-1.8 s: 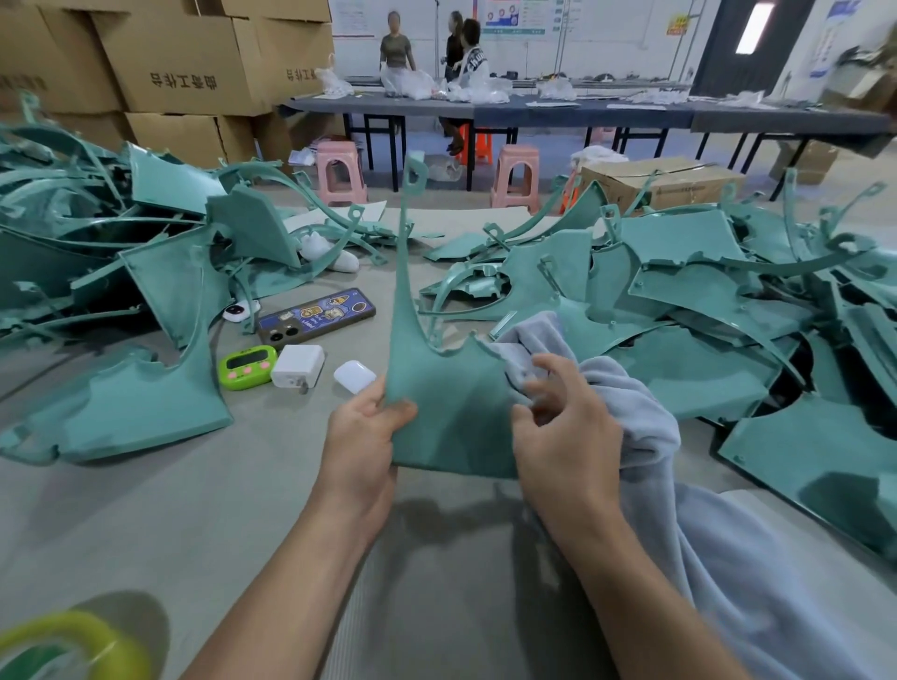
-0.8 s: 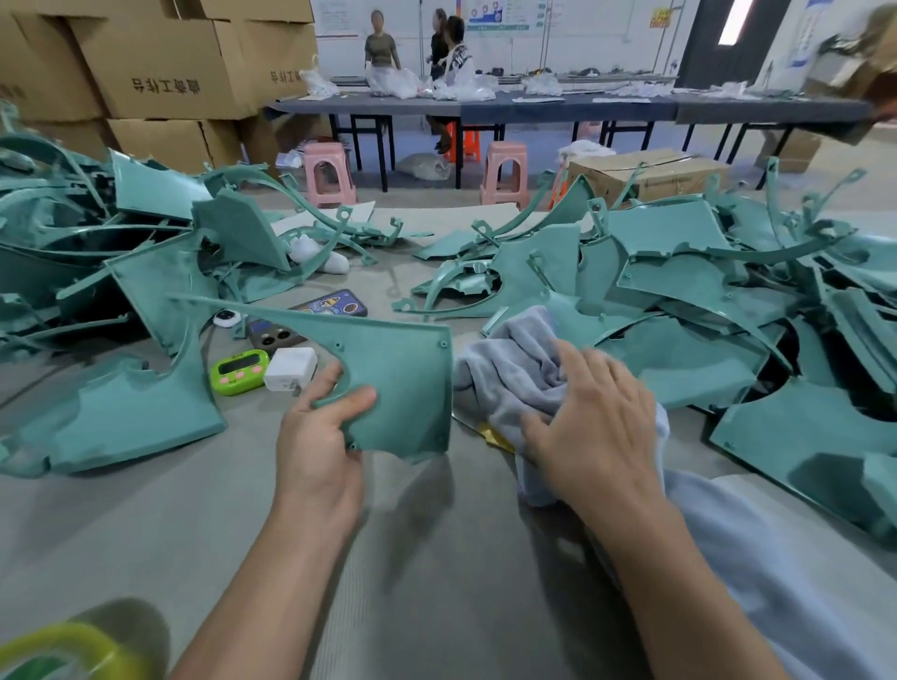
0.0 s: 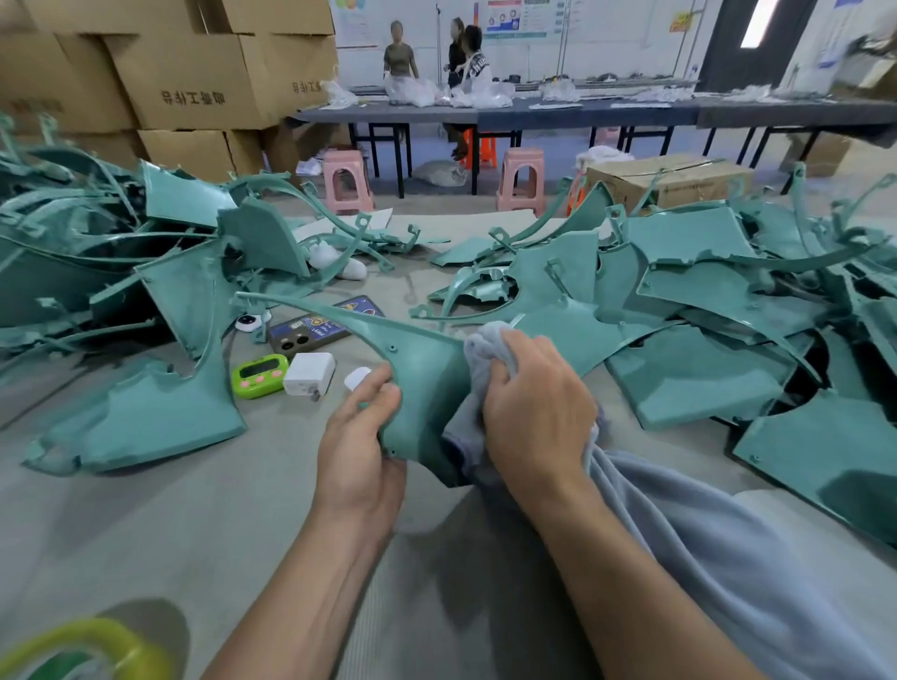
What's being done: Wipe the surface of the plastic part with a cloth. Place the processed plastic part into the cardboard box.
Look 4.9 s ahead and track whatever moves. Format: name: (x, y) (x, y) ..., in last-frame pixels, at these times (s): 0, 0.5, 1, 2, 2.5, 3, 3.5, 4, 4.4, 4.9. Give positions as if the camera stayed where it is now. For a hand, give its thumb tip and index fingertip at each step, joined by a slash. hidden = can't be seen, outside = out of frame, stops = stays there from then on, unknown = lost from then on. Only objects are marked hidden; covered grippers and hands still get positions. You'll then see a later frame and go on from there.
teal plastic panel with long curved arm: (423, 390) (437, 424) (453, 396) (449, 389) (515, 360) (677, 458) outside outside outside hidden
light blue-grey cloth: (617, 491) (657, 483) stops
left hand: (393, 391)/(404, 365) (402, 399)/(420, 366) (438, 410)/(444, 389) (425, 407)/(438, 385) (476, 348)/(473, 315) (660, 438)/(650, 397) outside unknown
right hand: (500, 347)/(497, 339) (464, 399)/(476, 348) (487, 406)/(475, 397) (479, 421)/(472, 396) (511, 409)/(493, 396) (724, 506)/(691, 466) outside unknown

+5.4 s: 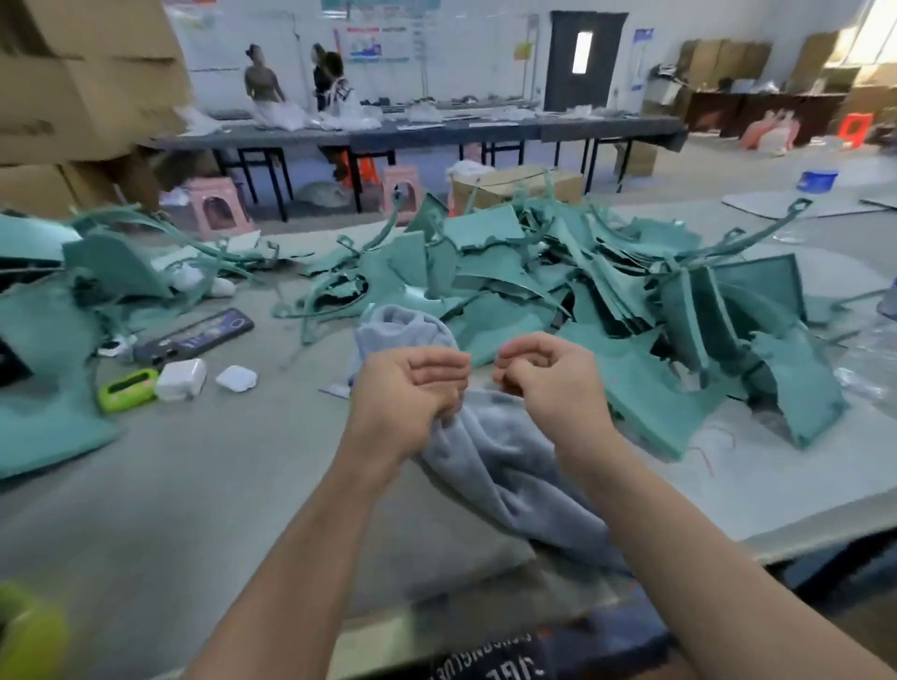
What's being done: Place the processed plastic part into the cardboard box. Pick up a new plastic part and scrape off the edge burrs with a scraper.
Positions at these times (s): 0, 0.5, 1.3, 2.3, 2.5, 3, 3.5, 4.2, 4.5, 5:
teal plastic panel with long curved arm: (413, 300) (413, 300) (252, 290) (250, 353) (255, 352) (271, 359) (276, 363) (275, 361) (279, 359) (280, 352)
scraper blade with yellow handle: (339, 391) (339, 391) hidden (356, 398) (363, 398) (373, 355) (337, 374) (337, 367) (336, 363) (362, 345)
left hand: (451, 399)/(467, 372) (283, 402)/(289, 371) (228, 345)/(257, 336) (247, 378)/(252, 352) (247, 384)/(253, 349) (253, 400)/(270, 365) (258, 395)/(273, 363) (256, 392)/(271, 356) stops
right hand: (514, 372)/(497, 362) (440, 303)/(439, 320) (303, 289)/(315, 293) (367, 397)/(370, 394) (376, 394)/(377, 392) (377, 376)/(379, 378) (341, 385)/(345, 385) (343, 382)/(352, 379) (344, 375)/(354, 374) (368, 363)/(375, 363)

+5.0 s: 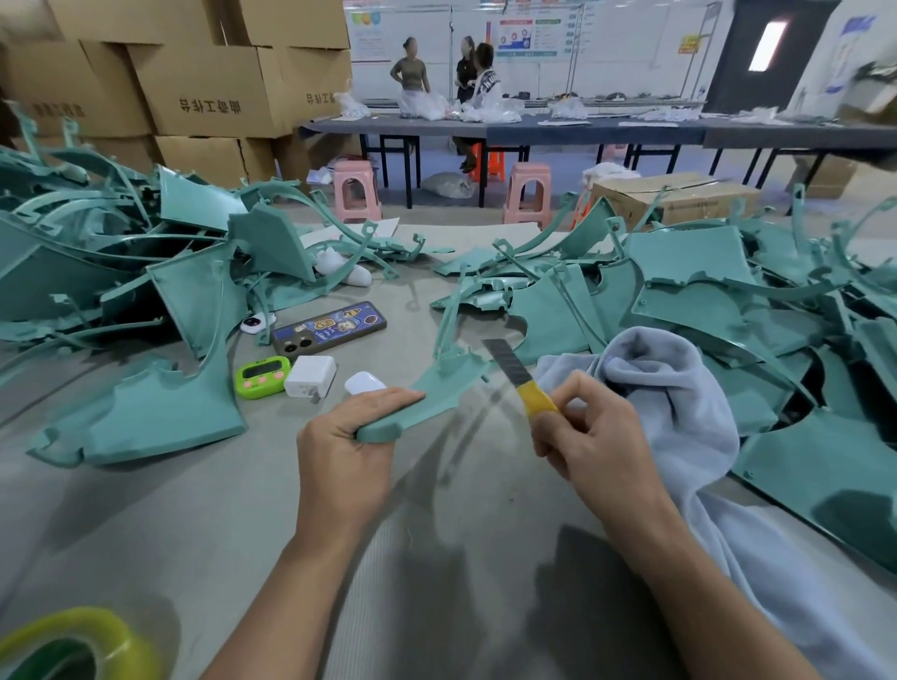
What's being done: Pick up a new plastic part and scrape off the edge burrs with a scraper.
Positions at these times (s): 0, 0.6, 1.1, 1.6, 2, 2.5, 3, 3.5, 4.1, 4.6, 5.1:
teal plastic panel with long curved arm: (435, 388) (401, 390) (413, 418) (406, 420) (386, 439) (382, 442) (384, 443) (380, 443) (379, 444) (375, 442) (365, 421)
scraper blade with yellow handle: (530, 393) (561, 379) (562, 378) (562, 384) (484, 440) (493, 445) (491, 442) (493, 452) (523, 437) (551, 422) (557, 404)
left hand: (395, 424)/(420, 387) (419, 422)/(405, 374) (392, 460)/(407, 397) (376, 460)/(389, 401) (346, 435)/(363, 422) (342, 438)/(365, 421) (349, 441)/(368, 425) (348, 442)/(365, 427) (334, 431)/(351, 417) (324, 409)/(333, 397) (324, 448)/(316, 395)
right hand: (534, 418)/(550, 427) (547, 404)/(558, 417) (544, 404)/(548, 394) (554, 405)/(558, 407) (495, 460)/(509, 470) (511, 460)/(523, 465) (506, 460)/(514, 462) (508, 460)/(515, 467) (539, 439)/(545, 454) (566, 429)/(573, 446) (567, 418)/(572, 428)

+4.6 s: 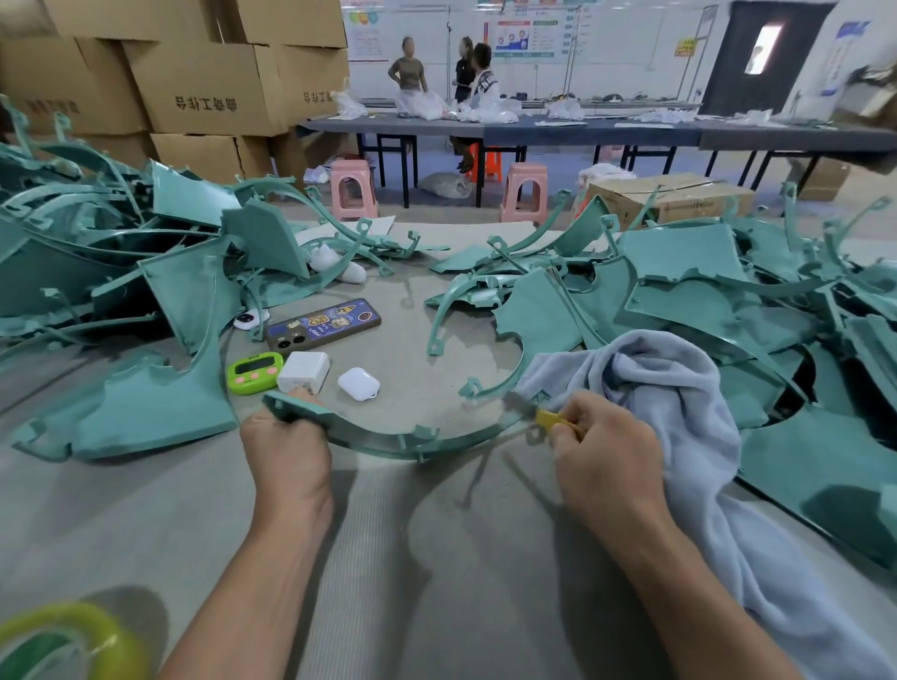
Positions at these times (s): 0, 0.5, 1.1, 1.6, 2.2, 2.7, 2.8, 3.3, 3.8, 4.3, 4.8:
teal plastic panel with long curved arm: (367, 437) (357, 416) (367, 397) (369, 401) (366, 403) (372, 403) (362, 403) (415, 402) (440, 439) (417, 421) (408, 432)
scraper blade with yellow handle: (544, 418) (549, 399) (549, 379) (530, 390) (460, 434) (465, 425) (534, 392) (512, 399) (538, 378) (513, 401) (540, 396)
left hand: (316, 405)/(325, 393) (316, 444)/(308, 390) (332, 398)/(351, 385) (338, 402)/(352, 396) (335, 406)/(348, 397) (344, 405)/(359, 397) (335, 406)/(348, 396) (370, 400)/(379, 388) (394, 391)/(390, 390) (373, 392)/(384, 405) (396, 401)/(416, 421)
right hand: (558, 424)/(565, 441) (560, 414)/(565, 423) (541, 402)/(540, 418) (531, 408)/(542, 430) (470, 451)/(482, 461) (477, 436)/(491, 449) (539, 403)/(552, 430) (501, 424)/(500, 426) (523, 401)/(518, 411) (521, 415)/(533, 441) (548, 404)/(558, 433)

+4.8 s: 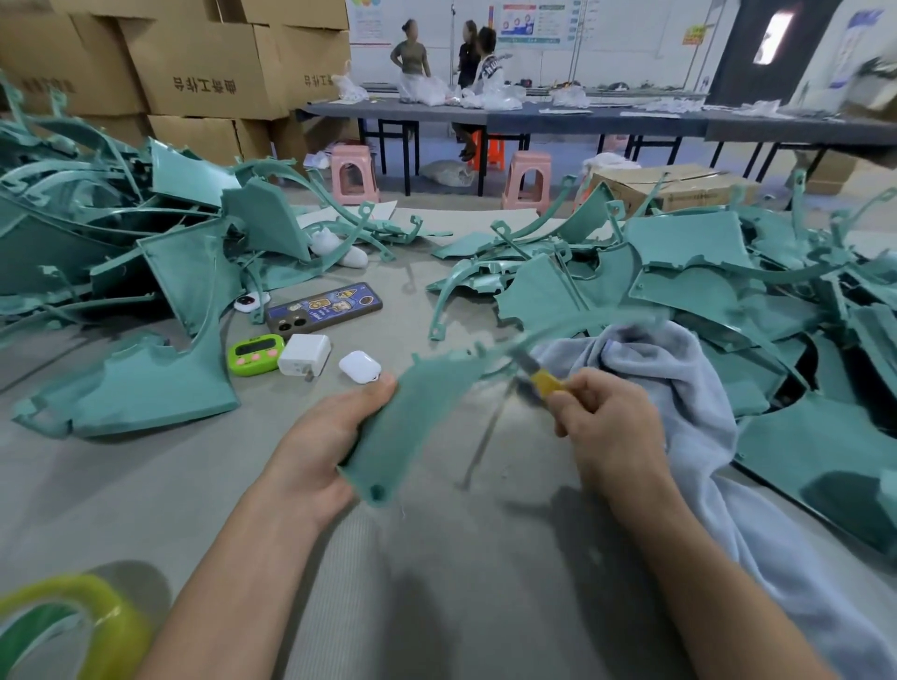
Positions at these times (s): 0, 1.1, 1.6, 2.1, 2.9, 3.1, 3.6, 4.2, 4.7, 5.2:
teal plastic panel with long curved arm: (409, 414) (401, 409) (370, 384) (426, 383) (436, 417) (422, 408) (400, 402) (411, 413) (413, 396) (439, 403)
scraper blade with yellow handle: (542, 380) (588, 371) (598, 359) (513, 398) (556, 362) (510, 394) (478, 464) (513, 403) (507, 403) (517, 392)
left hand: (397, 383)/(417, 403) (382, 381)/(397, 386) (365, 377)/(363, 393) (358, 357)/(366, 370) (398, 389)/(400, 379) (377, 377)/(391, 374) (355, 374)/(363, 364) (368, 373)/(385, 369) (365, 364)/(380, 354) (397, 381)/(414, 379)
right hand: (550, 389)/(560, 418) (589, 387)/(581, 413) (587, 381)/(585, 393) (500, 422)/(489, 426) (549, 385)/(538, 390) (520, 409)/(519, 423) (493, 467)/(477, 464) (528, 411)/(522, 429) (501, 427)/(489, 418) (512, 415)/(499, 411)

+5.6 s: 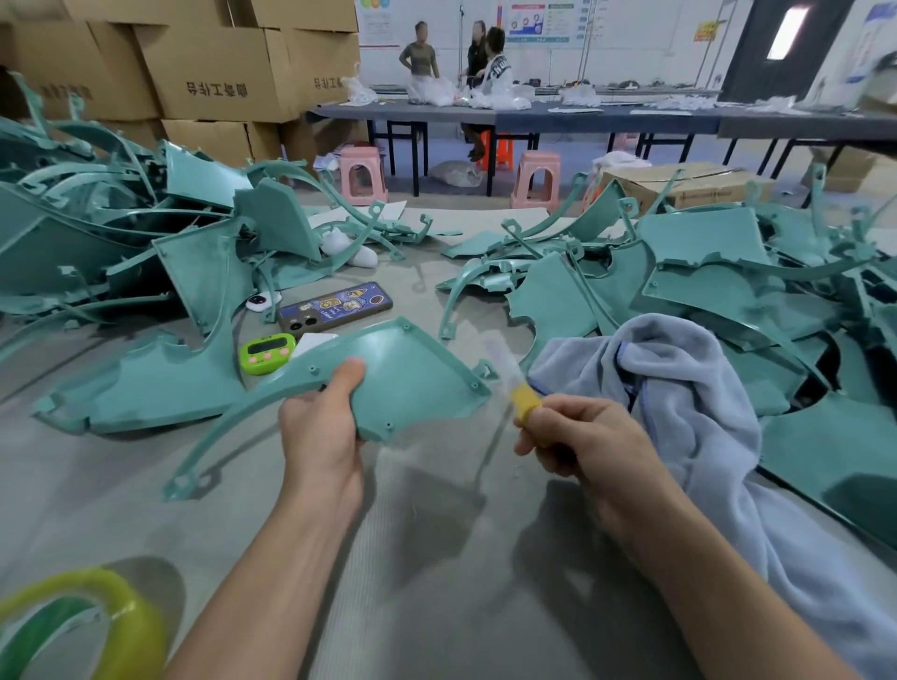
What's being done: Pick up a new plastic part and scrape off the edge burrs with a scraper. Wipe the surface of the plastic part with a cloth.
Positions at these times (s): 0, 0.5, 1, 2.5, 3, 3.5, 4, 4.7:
teal plastic panel with long curved arm: (397, 376) (394, 375) (400, 371) (443, 426) (435, 439) (449, 465) (437, 446) (479, 403)
scraper blade with yellow handle: (523, 397) (496, 412) (532, 389) (577, 353) (509, 397) (516, 397) (548, 390) hidden
left hand: (363, 362)/(363, 360) (364, 365)/(359, 364) (362, 363)/(356, 363) (400, 375)/(420, 365) (407, 377)/(442, 391) (421, 395)/(445, 404) (406, 387)/(429, 397) (421, 390)/(453, 386)
right hand: (525, 417)/(516, 430) (501, 422)/(496, 438) (536, 405)/(526, 421) (579, 372)/(563, 386) (516, 406)/(502, 406) (520, 409)/(510, 421) (556, 400)/(551, 428) (525, 405)/(510, 414)

